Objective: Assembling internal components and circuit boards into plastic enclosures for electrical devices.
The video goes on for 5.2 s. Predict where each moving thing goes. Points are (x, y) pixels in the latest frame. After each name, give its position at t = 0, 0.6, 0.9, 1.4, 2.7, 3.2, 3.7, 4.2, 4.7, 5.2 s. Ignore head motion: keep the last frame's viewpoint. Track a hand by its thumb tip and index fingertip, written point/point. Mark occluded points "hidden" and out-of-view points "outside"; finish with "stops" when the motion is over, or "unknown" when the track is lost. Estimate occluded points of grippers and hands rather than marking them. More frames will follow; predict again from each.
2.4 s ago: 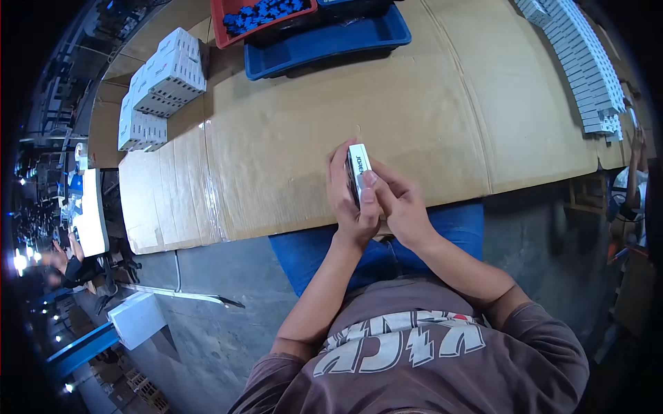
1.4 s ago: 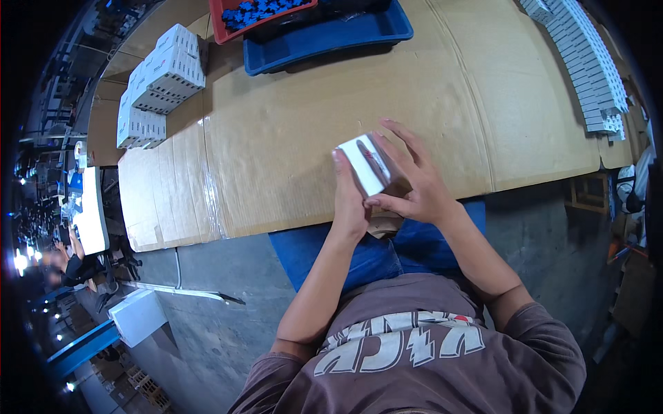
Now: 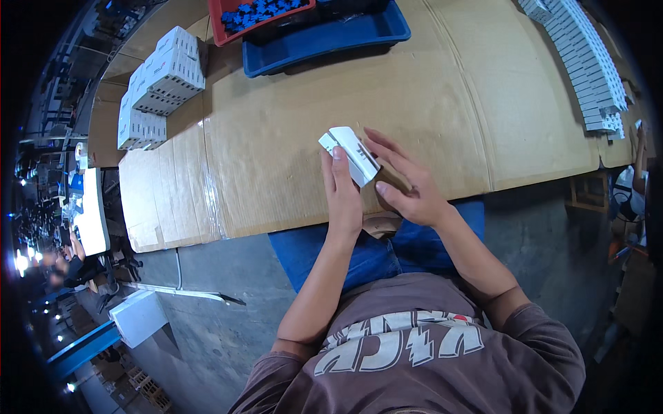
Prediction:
white plastic enclosure base: (343, 157) (354, 154) (356, 155) (339, 158) (338, 159) (333, 163) (357, 164) (354, 171) (347, 166) (364, 179)
white plastic enclosure lid: (355, 152) (364, 149) (365, 150) (349, 152) (350, 159) (346, 163) (348, 167) (361, 169) (357, 163) (376, 176)
left hand: (330, 150)/(339, 135) (353, 150)/(367, 144) (354, 150)/(375, 153) (337, 155)/(336, 136) (319, 170)/(327, 138) (316, 168)/(325, 134) (374, 187)/(340, 132) (356, 191)/(344, 144) (350, 187)/(332, 139) (326, 156)/(375, 148)
right hand: (382, 186)/(369, 143) (384, 174)/(376, 150) (384, 174)/(378, 151) (378, 171)/(362, 150) (361, 191)/(359, 154) (366, 184)/(354, 153) (365, 166)/(355, 151) (365, 177)/(352, 157) (362, 166)/(347, 146) (369, 213)/(357, 153)

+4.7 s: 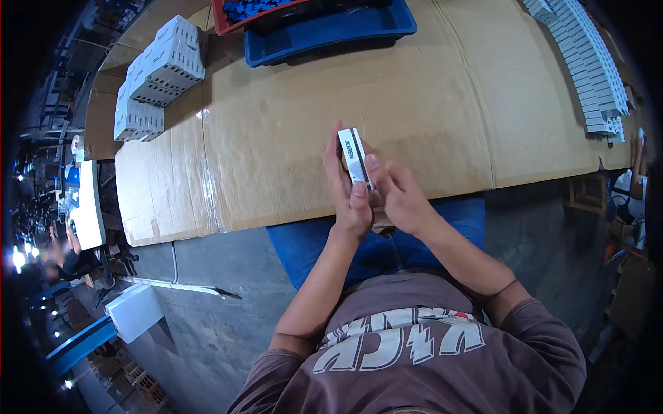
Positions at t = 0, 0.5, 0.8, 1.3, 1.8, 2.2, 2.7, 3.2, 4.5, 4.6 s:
white plastic enclosure base: (351, 157) (368, 172) (371, 173) (384, 145) (350, 158) (354, 155) (353, 158) (361, 148) (341, 153) (341, 156)
white plastic enclosure lid: (362, 155) (381, 169) (383, 170) (396, 144) (360, 152) (364, 148) (363, 151) (367, 142) (352, 153) (352, 158)
left hand: (355, 179)/(337, 130) (330, 147)/(379, 140) (340, 148)/(382, 142) (379, 156)/(372, 127) (341, 144)/(351, 133) (347, 150)/(359, 139) (345, 152)/(367, 147) (384, 168)/(339, 119) (331, 162)/(333, 125) (331, 161)/(332, 124)
right hand: (367, 159)/(352, 138) (372, 206)/(362, 145) (373, 207)/(366, 141) (417, 167)/(383, 124) (383, 183)/(368, 141) (382, 172)/(372, 144) (383, 172)/(373, 149) (396, 141)/(372, 138) (372, 175)/(359, 145) (375, 170)/(360, 143)

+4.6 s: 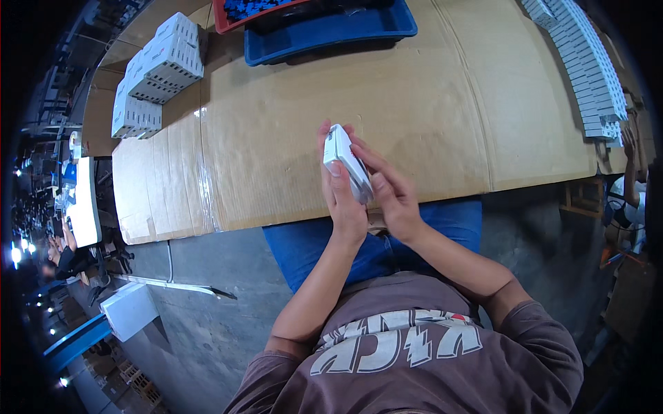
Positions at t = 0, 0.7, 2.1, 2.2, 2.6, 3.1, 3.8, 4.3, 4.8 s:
white plastic enclosure base: (339, 157) (366, 161) (350, 170) (356, 177) (363, 197) (353, 170) (357, 169) (356, 171) (348, 156)
white plastic enclosure lid: (350, 159) (375, 158) (362, 170) (370, 173) (376, 196) (368, 171) (349, 174) (369, 167) (362, 156)
left hand: (329, 162)/(330, 125) (382, 188)/(354, 125) (326, 167)/(341, 133) (332, 167)/(354, 139) (341, 176)/(381, 161) (358, 189)/(335, 129) (378, 197)/(341, 130) (357, 197)/(347, 138) (340, 185)/(334, 126)
right hand: (373, 172)/(358, 145) (386, 145)/(366, 151) (369, 220)/(375, 147) (370, 224)/(375, 151) (368, 244)/(359, 176) (398, 158)/(375, 148) (360, 176)/(356, 145) (371, 182)/(361, 148) (373, 179)/(367, 143)

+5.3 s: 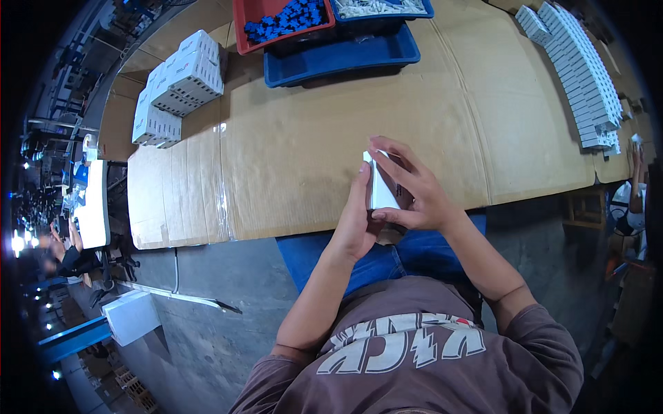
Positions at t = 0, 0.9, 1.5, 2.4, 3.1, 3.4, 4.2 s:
white plastic enclosure base: (375, 182) (383, 179) (371, 175) (371, 176) (383, 198) (383, 198) (329, 176)
white plastic enclosure lid: (385, 181) (394, 178) (365, 179) (380, 173) (394, 197) (395, 197) (400, 167)
left hand: (363, 166)/(390, 167) (370, 163)/(395, 166) (402, 195)/(360, 145) (389, 199)/(356, 148) (356, 170)/(397, 171) (361, 168)/(395, 170) (311, 185)/(314, 162)
right hand: (377, 217)/(373, 152) (394, 203)/(385, 153) (378, 174)/(367, 163) (388, 167)/(371, 163) (383, 224)/(377, 175) (387, 225)/(383, 177) (405, 186)/(409, 180)

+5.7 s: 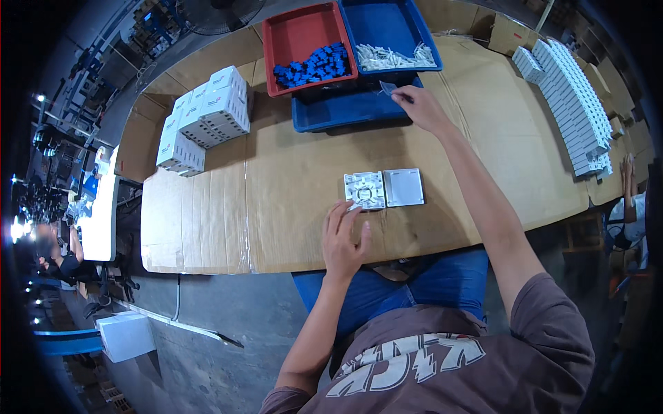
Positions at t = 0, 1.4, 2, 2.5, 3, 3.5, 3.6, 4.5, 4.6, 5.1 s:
small clear plastic bag: (388, 90) (384, 186) (384, 193) (388, 196) (387, 199) (386, 212) (386, 210) (386, 222) (385, 222) (389, 229)
left hand: (364, 224)/(359, 210) (387, 207)/(386, 199) (385, 208)/(382, 205) (389, 212)/(385, 209) (387, 211)/(384, 210) (370, 202)/(376, 201) (370, 203)/(374, 201) (394, 232)/(390, 207) (395, 231)/(388, 207) (401, 231)/(399, 209)
right hand: (394, 100)/(396, 95) (397, 202)/(397, 195) (396, 201)/(394, 195) (397, 201)/(394, 196) (399, 205)/(398, 197) (395, 209)/(391, 203) (396, 209)/(390, 204) (406, 209)/(399, 211) (411, 205)/(402, 204) (399, 220)/(385, 224)

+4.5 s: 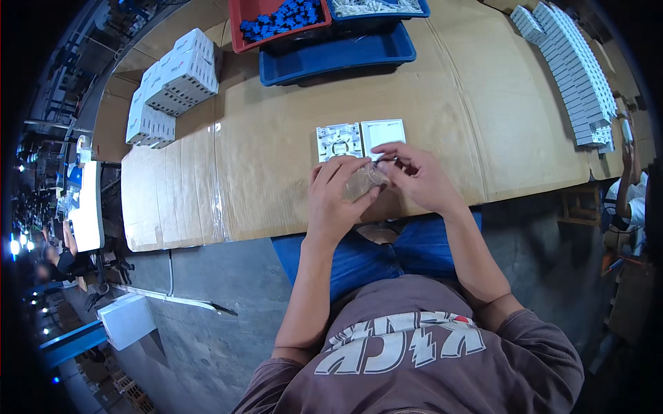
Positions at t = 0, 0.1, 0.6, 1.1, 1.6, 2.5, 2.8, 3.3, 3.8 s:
small clear plastic bag: (364, 180) (362, 180) (367, 188) (368, 173) (360, 183) (365, 161) (360, 116) (352, 105) (353, 108)
small metal screw: hidden hidden hidden hidden hidden outside (366, 48) (351, 92) hidden
left hand: (374, 191)/(368, 163) (375, 190)/(365, 162) (381, 190)/(378, 165) (372, 179)/(374, 165) (347, 168)/(373, 171) (347, 147)/(376, 152) (337, 108)/(368, 106) (338, 95)/(362, 100) (342, 97)/(363, 101)
right hand: (387, 165)/(378, 167) (391, 160)/(381, 159) (377, 178)/(362, 182) (371, 166)/(367, 180) (369, 9)/(367, 8) outside (368, 41)/(367, 42) (359, 90)/(352, 94) (347, 89)/(345, 102)

